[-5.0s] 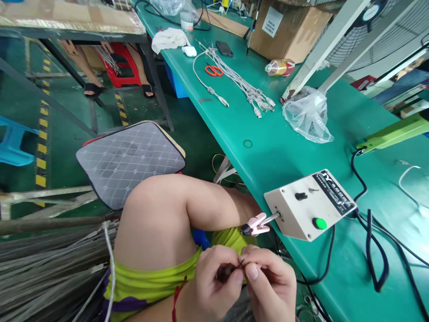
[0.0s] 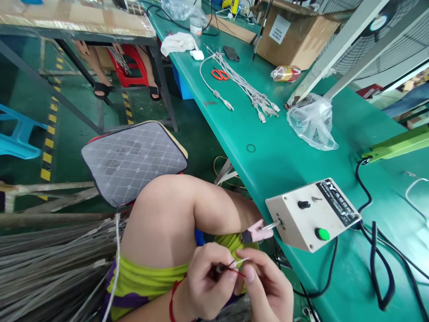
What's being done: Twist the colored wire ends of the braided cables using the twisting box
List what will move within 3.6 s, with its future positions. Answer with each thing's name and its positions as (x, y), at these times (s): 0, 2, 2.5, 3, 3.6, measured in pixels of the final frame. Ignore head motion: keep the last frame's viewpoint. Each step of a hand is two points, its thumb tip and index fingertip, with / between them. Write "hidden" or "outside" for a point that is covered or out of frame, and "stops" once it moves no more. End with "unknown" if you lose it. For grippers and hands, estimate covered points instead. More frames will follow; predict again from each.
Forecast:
grey braided cable with colored wire ends: (229, 267) (225, 242) (224, 247) (228, 268) (228, 269)
left hand: (230, 266)/(228, 268) (230, 240)/(232, 245) (227, 245)/(228, 249) (231, 269)/(231, 272) (237, 269)/(233, 276)
right hand: (243, 262)/(237, 257) (273, 229)/(249, 219) unknown

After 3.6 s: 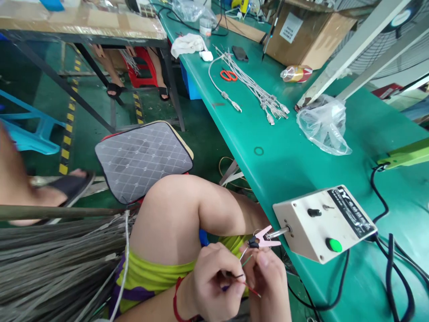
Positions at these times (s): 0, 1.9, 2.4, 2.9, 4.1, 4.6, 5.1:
grey braided cable with colored wire ends: (235, 274) (229, 252) (238, 275) (231, 267) (231, 251) (227, 256) (231, 266)
left hand: (244, 275)/(240, 281) (232, 248)/(235, 255) (241, 279)/(243, 281) (238, 268)/(236, 272) (236, 245)/(238, 252) (232, 256)/(232, 257) (237, 272)/(235, 275)

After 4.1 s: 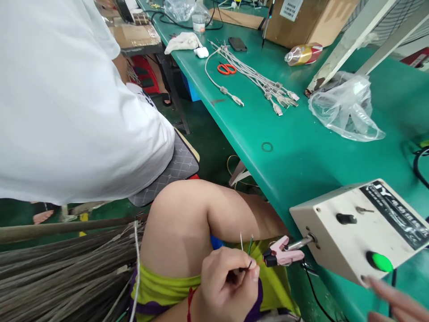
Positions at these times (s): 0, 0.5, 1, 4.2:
grey braided cable with colored wire ends: (244, 267) (239, 276) (245, 288) (233, 252)
left hand: (249, 260)/(252, 269) (244, 275)/(245, 277) (252, 296)/(250, 300) (229, 250)/(235, 259)

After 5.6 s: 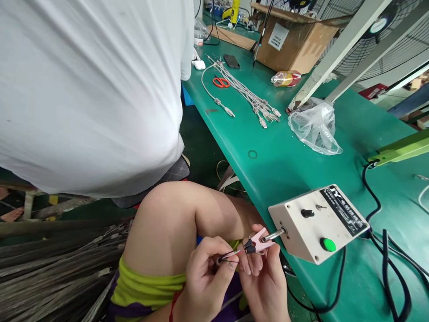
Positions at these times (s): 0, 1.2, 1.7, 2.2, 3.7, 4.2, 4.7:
grey braided cable with colored wire ends: (224, 258) (228, 255) (223, 264) (236, 290) (230, 254) (224, 258) (233, 282)
left hand: (230, 254)/(231, 260) (234, 252)/(234, 258) (227, 257)/(228, 265) (240, 309)/(243, 295) (236, 253)/(235, 259) (230, 251)/(232, 258) (232, 287)/(232, 281)

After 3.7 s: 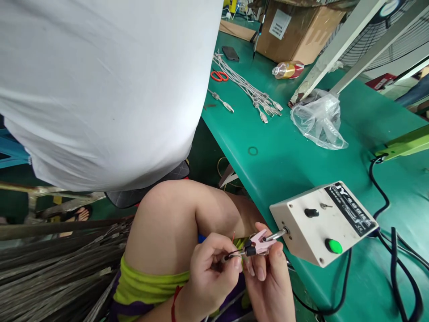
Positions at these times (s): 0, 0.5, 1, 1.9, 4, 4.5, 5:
grey braided cable with colored wire ends: (229, 256) (223, 260) (231, 286) (215, 262) (220, 277) (233, 294) (223, 268)
left hand: (235, 255)/(234, 260) (229, 253)/(231, 260) (231, 292)/(231, 285) (226, 259)/(224, 265) (228, 279)/(230, 278) (240, 305)/(240, 296) (230, 266)/(231, 271)

